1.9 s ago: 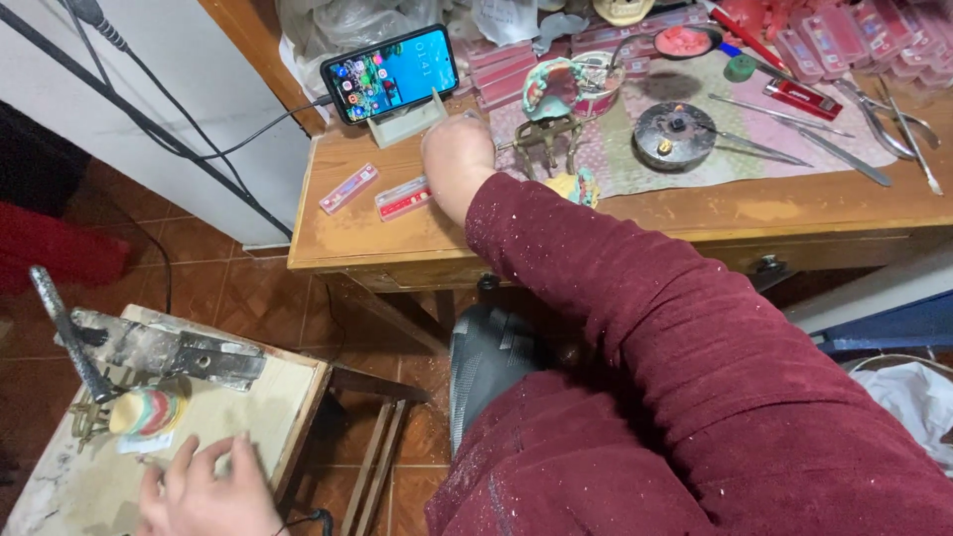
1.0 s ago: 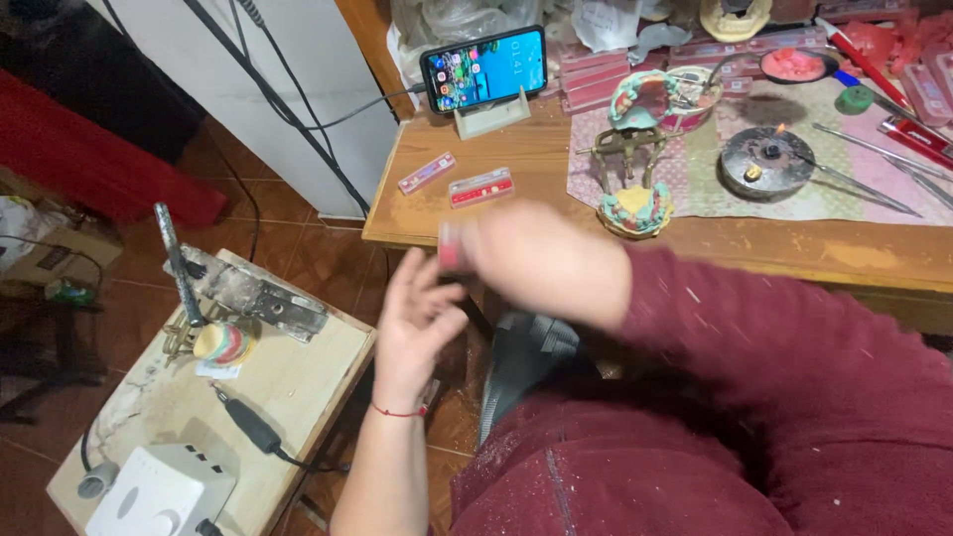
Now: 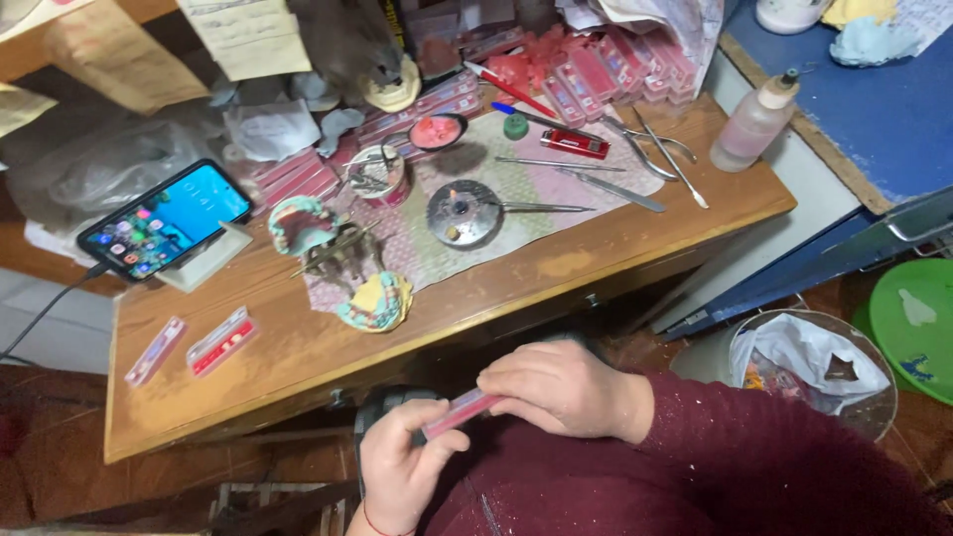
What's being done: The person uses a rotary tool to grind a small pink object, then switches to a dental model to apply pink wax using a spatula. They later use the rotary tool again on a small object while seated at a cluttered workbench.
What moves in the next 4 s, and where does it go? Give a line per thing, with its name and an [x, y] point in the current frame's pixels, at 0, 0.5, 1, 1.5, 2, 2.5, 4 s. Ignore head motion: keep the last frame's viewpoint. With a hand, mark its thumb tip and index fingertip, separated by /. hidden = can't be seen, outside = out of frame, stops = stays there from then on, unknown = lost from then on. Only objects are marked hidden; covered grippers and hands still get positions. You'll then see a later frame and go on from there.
clear plastic denture tooth case with red insert: [460, 412] [552, 193] hidden hidden hidden hidden hidden
left hand: [456, 423]/[434, 404] [499, 413]/[466, 351] [396, 484]/[386, 463] outside outside outside outside
right hand: [495, 416]/[487, 385] [576, 219]/[586, 213] unknown

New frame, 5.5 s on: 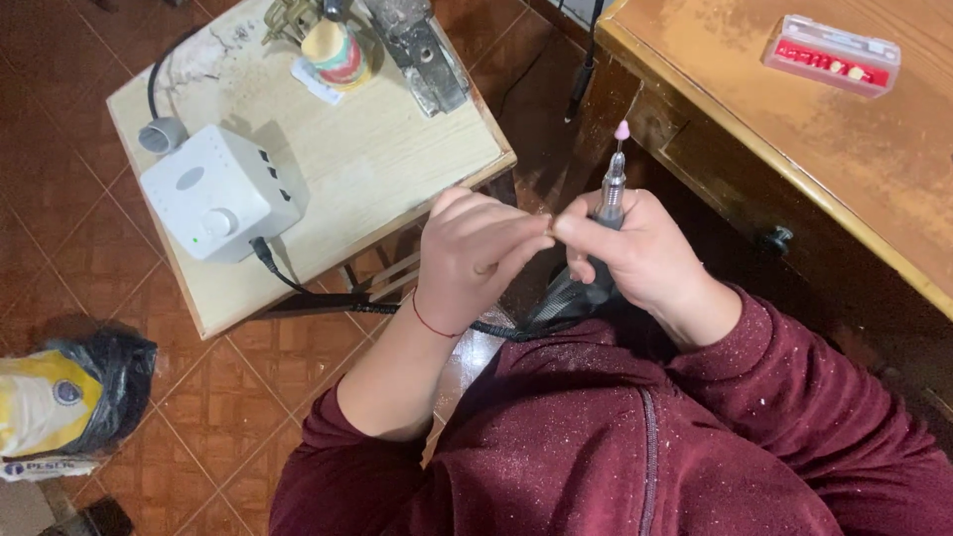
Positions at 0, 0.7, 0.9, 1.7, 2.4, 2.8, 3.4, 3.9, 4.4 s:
rotary handpiece with pink grinding bit: [610, 208] [571, 251] [567, 253] [561, 256] [556, 252] stops
small ivory denture tooth: [549, 228] [536, 251] [534, 252] [533, 254] [527, 252] stops
left hand: [550, 239]/[541, 224] [536, 257]/[532, 241] [533, 257]/[530, 243] [526, 262]/[524, 260] [524, 256]/[520, 250] stops
right hand: [566, 226]/[563, 236] [531, 276]/[562, 260] [527, 276]/[558, 263] [526, 270]/[558, 269] [524, 265]/[555, 261] [526, 263]/[557, 258] [525, 264]/[557, 258] [524, 265]/[550, 264] [523, 263]/[551, 263]

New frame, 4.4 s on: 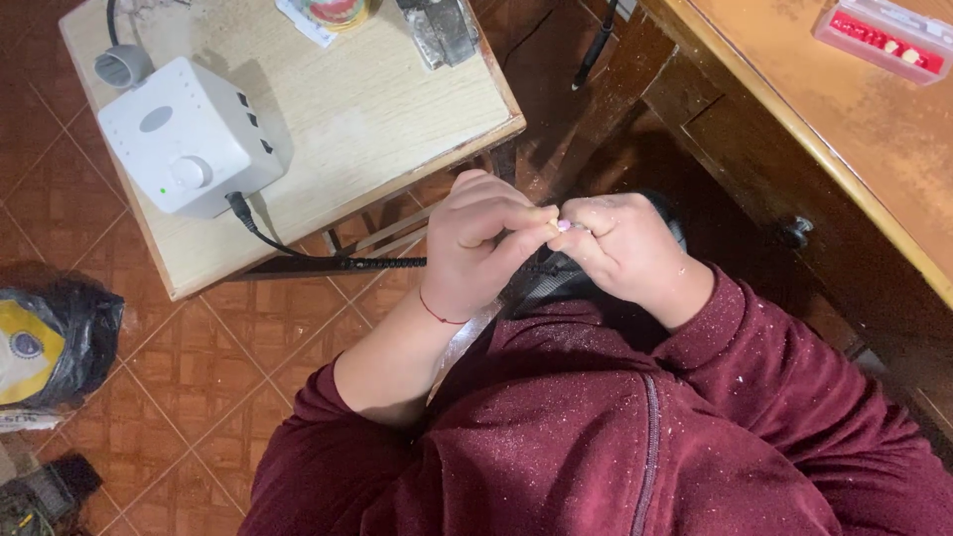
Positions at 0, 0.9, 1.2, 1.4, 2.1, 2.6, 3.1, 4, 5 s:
right hand: [547, 237]/[576, 240] [547, 245]/[593, 237] [548, 250]/[593, 239] [547, 248]/[594, 238] [547, 242]/[595, 235] [547, 241]/[594, 234] [547, 240]/[582, 240] [546, 244]/[589, 237] [551, 245]/[591, 234]

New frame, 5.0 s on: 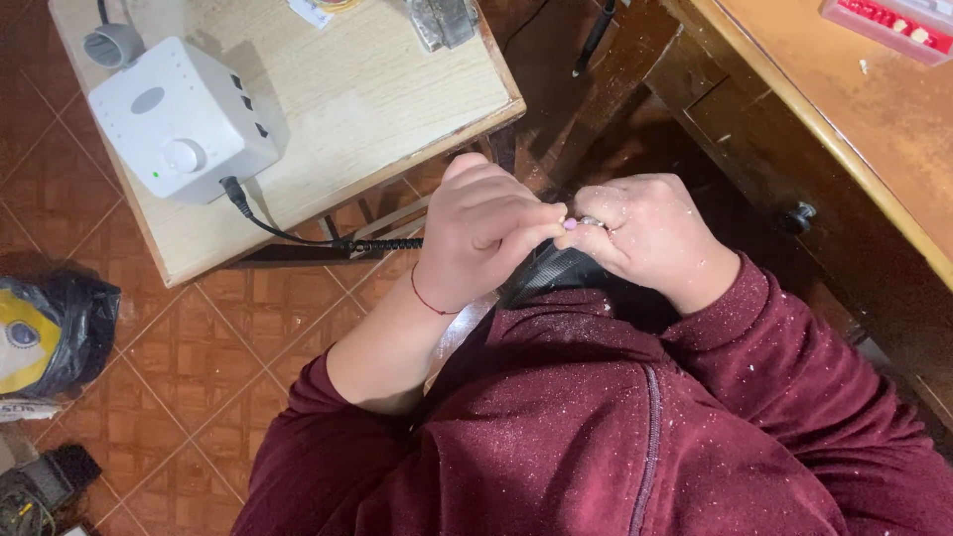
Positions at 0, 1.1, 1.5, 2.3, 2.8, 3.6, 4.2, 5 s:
rotary handpiece with pink grinding bit: [590, 220] [592, 218] [591, 214] [593, 214] [594, 214] [628, 201] [632, 208] [668, 201]
left hand: [559, 225]/[557, 220] [559, 221]/[557, 214] [562, 218]/[559, 214] [560, 215]/[559, 209] [565, 225]/[567, 215] [575, 225]/[568, 200] [566, 225]/[557, 210] [568, 214]/[558, 200]
right hand: [554, 238]/[595, 227] [559, 229]/[598, 225] [554, 231]/[599, 222] [556, 223]/[596, 220] [563, 227]/[598, 223] [578, 209]/[570, 218] [579, 216]/[573, 224] [616, 204]/[600, 212]

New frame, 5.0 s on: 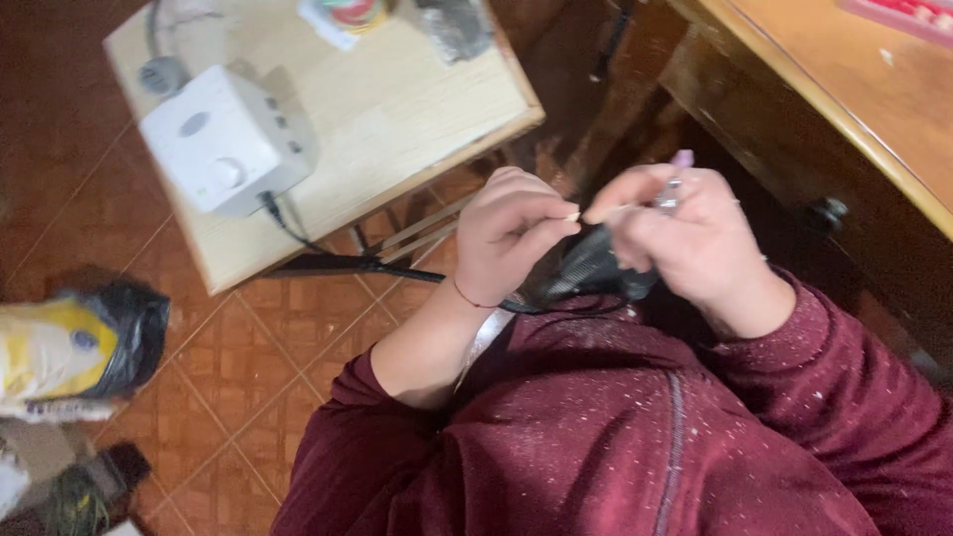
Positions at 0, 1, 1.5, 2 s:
rotary handpiece with pink grinding bit: [664, 208] [631, 169] [351, 126] [357, 125]
left hand: [567, 223]/[556, 210] [565, 275]/[566, 277] [394, 160]/[387, 158] [402, 155]/[398, 156]
right hand: [613, 213]/[598, 221] [574, 169]/[581, 140] [599, 255]/[566, 216] [695, 261]/[691, 239]

